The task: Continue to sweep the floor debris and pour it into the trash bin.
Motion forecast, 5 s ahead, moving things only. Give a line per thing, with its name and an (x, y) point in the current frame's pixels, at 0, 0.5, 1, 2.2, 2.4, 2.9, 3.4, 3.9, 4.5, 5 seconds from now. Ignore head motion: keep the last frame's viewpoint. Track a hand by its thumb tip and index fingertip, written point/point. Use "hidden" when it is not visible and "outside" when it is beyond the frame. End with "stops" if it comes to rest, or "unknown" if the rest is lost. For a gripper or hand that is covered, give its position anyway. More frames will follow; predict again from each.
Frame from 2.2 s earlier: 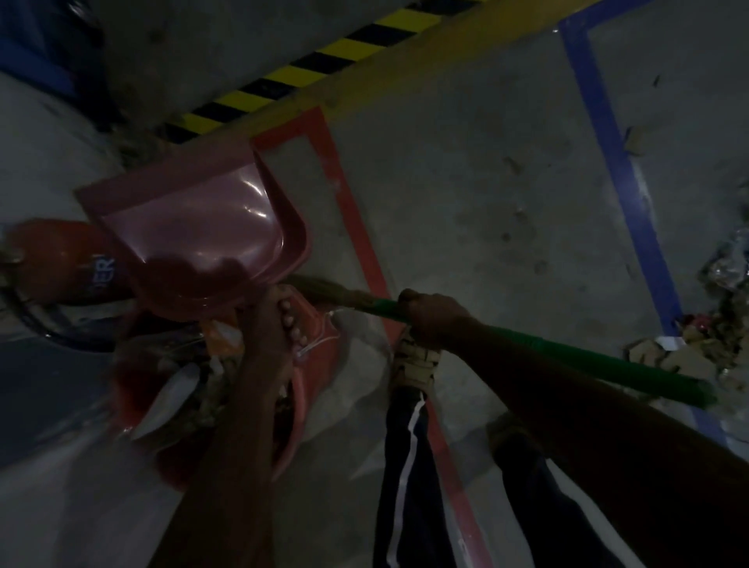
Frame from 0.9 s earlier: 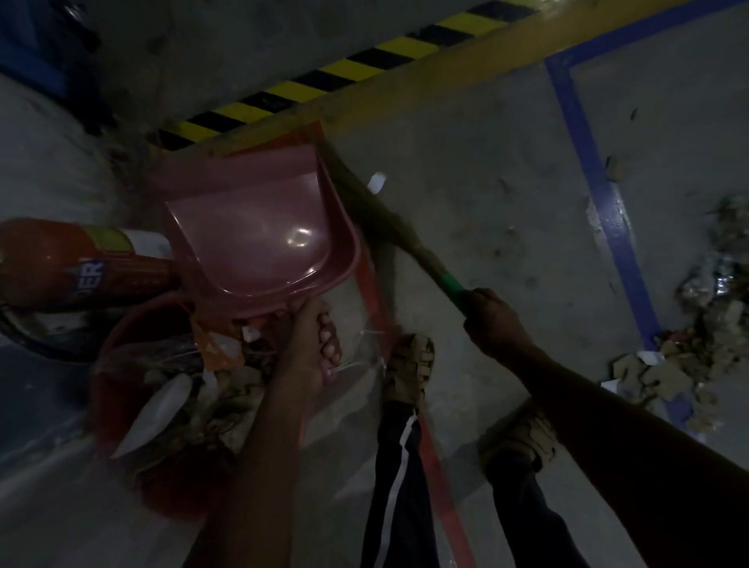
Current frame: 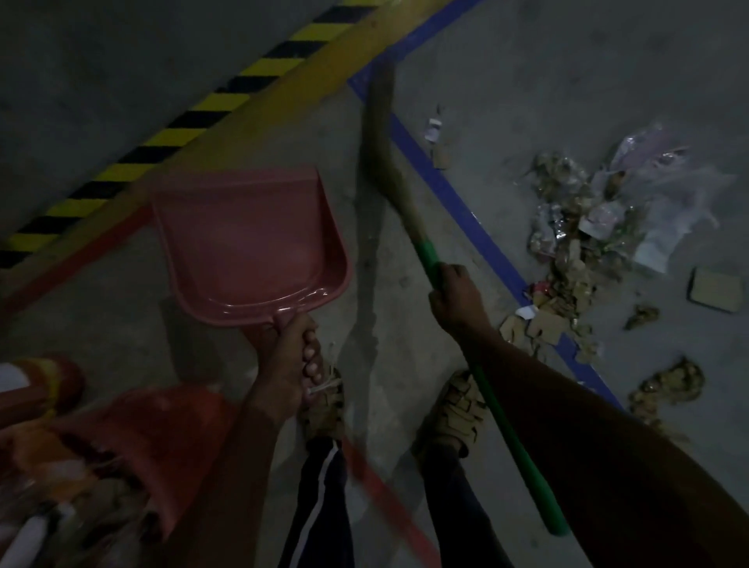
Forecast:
pink plastic dustpan: (250, 246) (394, 230) (520, 248) (536, 355) (543, 441) outside outside outside outside (697, 556)
grass broom with green handle: (426, 251) (548, 263) (646, 321) (587, 417) (613, 456) (693, 529) outside outside outside outside
translucent white plastic bag: (669, 213) (669, 213) (695, 224) (683, 231) stops
pile of cardboard and paper scraps: (562, 287) (562, 287) (562, 287) (562, 287) (591, 304) outside (730, 351) (637, 315) (615, 249) (615, 249)
left hand: (316, 326)/(310, 340) (421, 316)/(420, 331) (514, 338)/(515, 350) (543, 442)/(550, 464) (557, 528)/(564, 556) outside outside outside outside outside
right hand: (434, 292)/(436, 271) (537, 295)/(545, 287) (632, 366)/(648, 351) (602, 481)/(605, 449) (631, 515)/(627, 485) outside/(719, 555) outside outside outside outside

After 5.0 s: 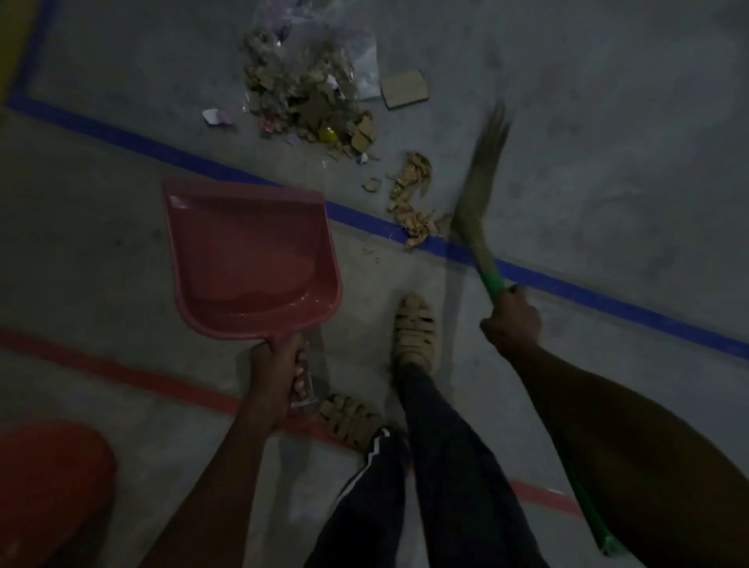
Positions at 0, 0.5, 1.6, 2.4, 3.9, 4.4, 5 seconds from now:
pink plastic dustpan: (253, 260) (266, 188) (156, 109) (231, 129) outside outside hidden
grass broom with green handle: (489, 274) (434, 247) (333, 127) (377, 112) (279, 47) outside hidden
translucent white plastic bag: (349, 59) (349, 59) (349, 59) (349, 59) outside outside hidden
crumpled brown paper strip: (410, 197) (370, 187) (326, 155) stops
pile of cardboard and paper scraps: (314, 105) (314, 105) (314, 105) (314, 105) (245, 46) outside outside
left hand: (304, 341)/(301, 359) (290, 271)/(281, 280) (149, 181)/(125, 179) (212, 177)/(202, 170) (148, 27)/(120, 9) outside unknown
right hand: (489, 323)/(505, 304) (423, 290)/(435, 274) (309, 182)/(332, 157) (358, 150)/(384, 129) (291, 115)/(296, 67) outside unknown

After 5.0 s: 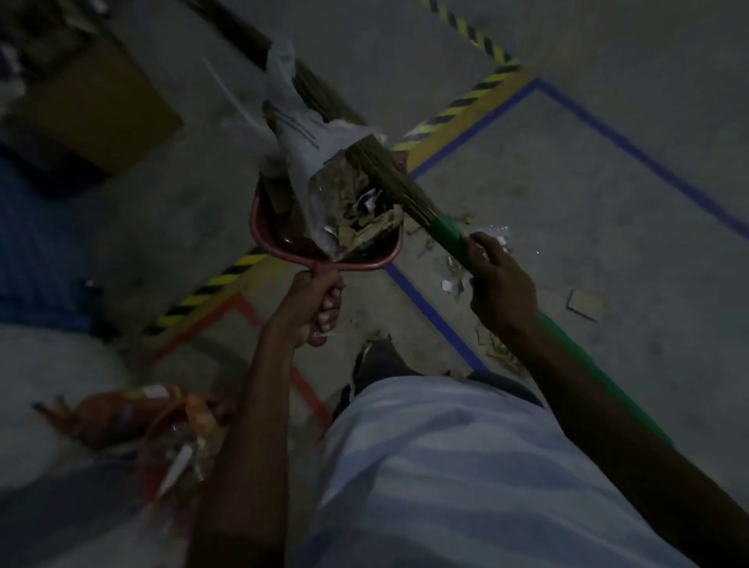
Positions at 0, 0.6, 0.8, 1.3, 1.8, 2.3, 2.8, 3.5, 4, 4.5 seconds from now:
pink plastic dustpan: (328, 223) (150, 470) (114, 519) (122, 525) (138, 529) (151, 541) (148, 488) (256, 390) (296, 403) (315, 384)
grass broom with green handle: (439, 226) (254, 359) (203, 412) (169, 466) (167, 457) (202, 439) (254, 383) (356, 317) (323, 359) (367, 335)
translucent white plastic bag: (307, 141) (87, 388) (67, 459) (122, 491) (120, 494) (141, 483) (141, 483) (141, 483) hidden hidden
pile of cardboard and paper scraps: (351, 205) (198, 384) (176, 431) (202, 459) stops
left hand: (342, 284)/(329, 296) (219, 491)/(210, 521) (184, 535)/(176, 562) (168, 539)/(147, 565) (176, 528)/(151, 551) (183, 538)/(165, 557) (195, 498)/(178, 514) (305, 403)/(299, 409) (331, 414)/(329, 419) (345, 402)/(344, 407)
right hand: (478, 287)/(463, 240) (329, 365)/(282, 350) (275, 410)/(231, 398) (213, 464)/(188, 446) (217, 464)/(188, 444) (246, 454)/(224, 430) (302, 411)/(278, 382) (383, 334)/(376, 318) (342, 358)/(335, 353) (382, 342)/(379, 336)

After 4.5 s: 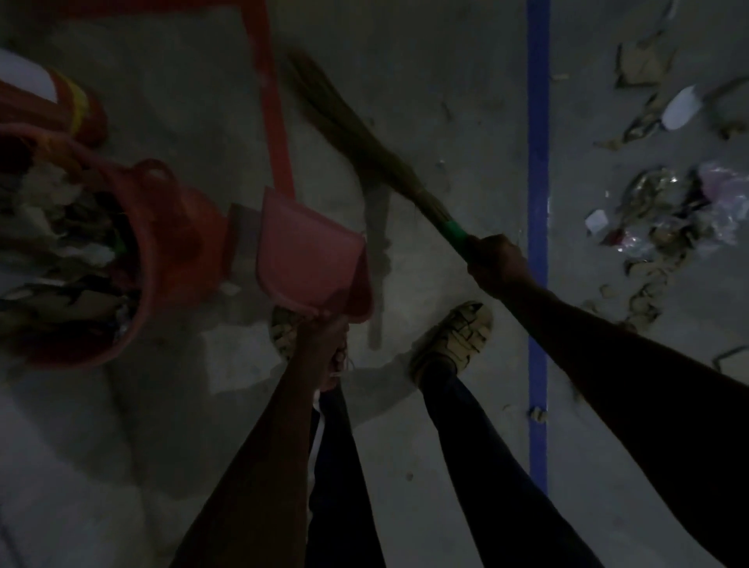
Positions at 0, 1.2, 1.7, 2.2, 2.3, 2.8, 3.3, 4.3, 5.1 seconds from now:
pink plastic dustpan: (312, 260) (652, 58) outside outside outside (707, 5) (683, 36) (656, 232) (564, 311)
grass broom with green handle: (449, 228) (741, 224) outside (694, 45) (676, 92) (652, 240) (680, 152) (570, 384) (534, 432)
pink and clear plastic wrapper: (722, 201) (722, 201) (722, 201) (722, 201) (722, 201) (722, 201) (722, 201) (723, 351) (724, 354)
left hand: (348, 321)/(342, 336) (602, 153)/(598, 161) (582, 19)/(575, 20) outside outside (621, 67)/(622, 65) (598, 88)/(595, 83) (581, 244)/(578, 242) (524, 288)/(535, 287)
right hand: (469, 260)/(466, 243) (728, 278)/(745, 256) (717, 32)/(733, 21) (676, 71)/(683, 77) (656, 117)/(665, 124) (610, 254)/(636, 264) (654, 174)/(655, 175) (536, 391)/(546, 397) (491, 413)/(516, 437)

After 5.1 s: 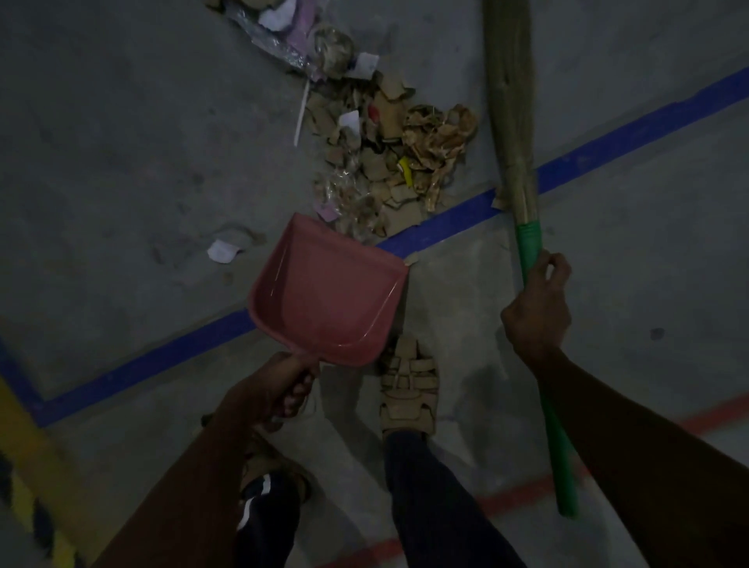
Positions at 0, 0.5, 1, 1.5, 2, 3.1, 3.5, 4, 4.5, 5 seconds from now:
pink plastic dustpan: (330, 293) (357, 223) (369, 207) (409, 223) (403, 254) (242, 228) (253, 196) (235, 188) hidden hidden
grass broom with green handle: (528, 228) (503, 234) (466, 289) (546, 298) (523, 314) (401, 176) (383, 184) (375, 243) outside hidden
crumpled brown paper strip: (440, 141) (431, 144) (343, 221) (407, 213) (401, 244) (272, 221) (286, 192) (269, 221) outside hidden
pink and clear plastic wrapper: (295, 29) (295, 29) (249, 74) (245, 61) (245, 61) (245, 61) (217, 71) hidden hidden hidden
left hand: (317, 372)/(305, 379) (331, 289)/(321, 291) (341, 279)/(331, 279) (373, 289)/(364, 294) (358, 314)/(348, 319) (256, 312)/(237, 318) (247, 269)/(230, 274) (237, 272)/(223, 282) unknown
right hand: (516, 305)/(543, 257) (493, 300)/(521, 249) (492, 339)/(485, 299) (529, 357)/(560, 316) (505, 374)/(533, 327) (410, 239)/(417, 183) (406, 238)/(396, 186) (407, 301)/(387, 244) (151, 536)/(17, 331) unknown

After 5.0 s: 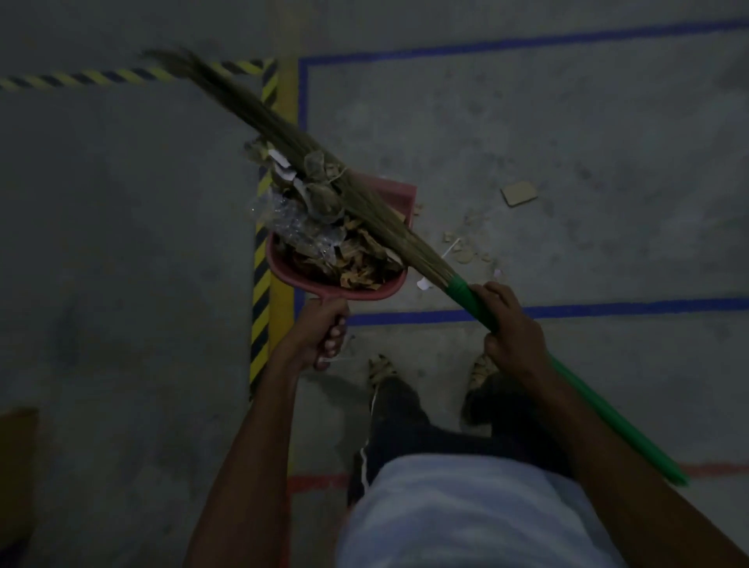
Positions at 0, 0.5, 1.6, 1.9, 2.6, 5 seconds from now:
pink plastic dustpan: (342, 237) (259, 340) outside outside outside outside
grass broom with green handle: (456, 287) (410, 292) outside outside outside outside
crumpled brown paper strip: (357, 260) (290, 349) outside outside outside hidden
left hand: (348, 317)/(333, 325) (322, 399)/(315, 425) outside outside outside outside
right hand: (492, 341)/(468, 292) (478, 320)/(428, 288) (597, 565)/outside outside outside outside

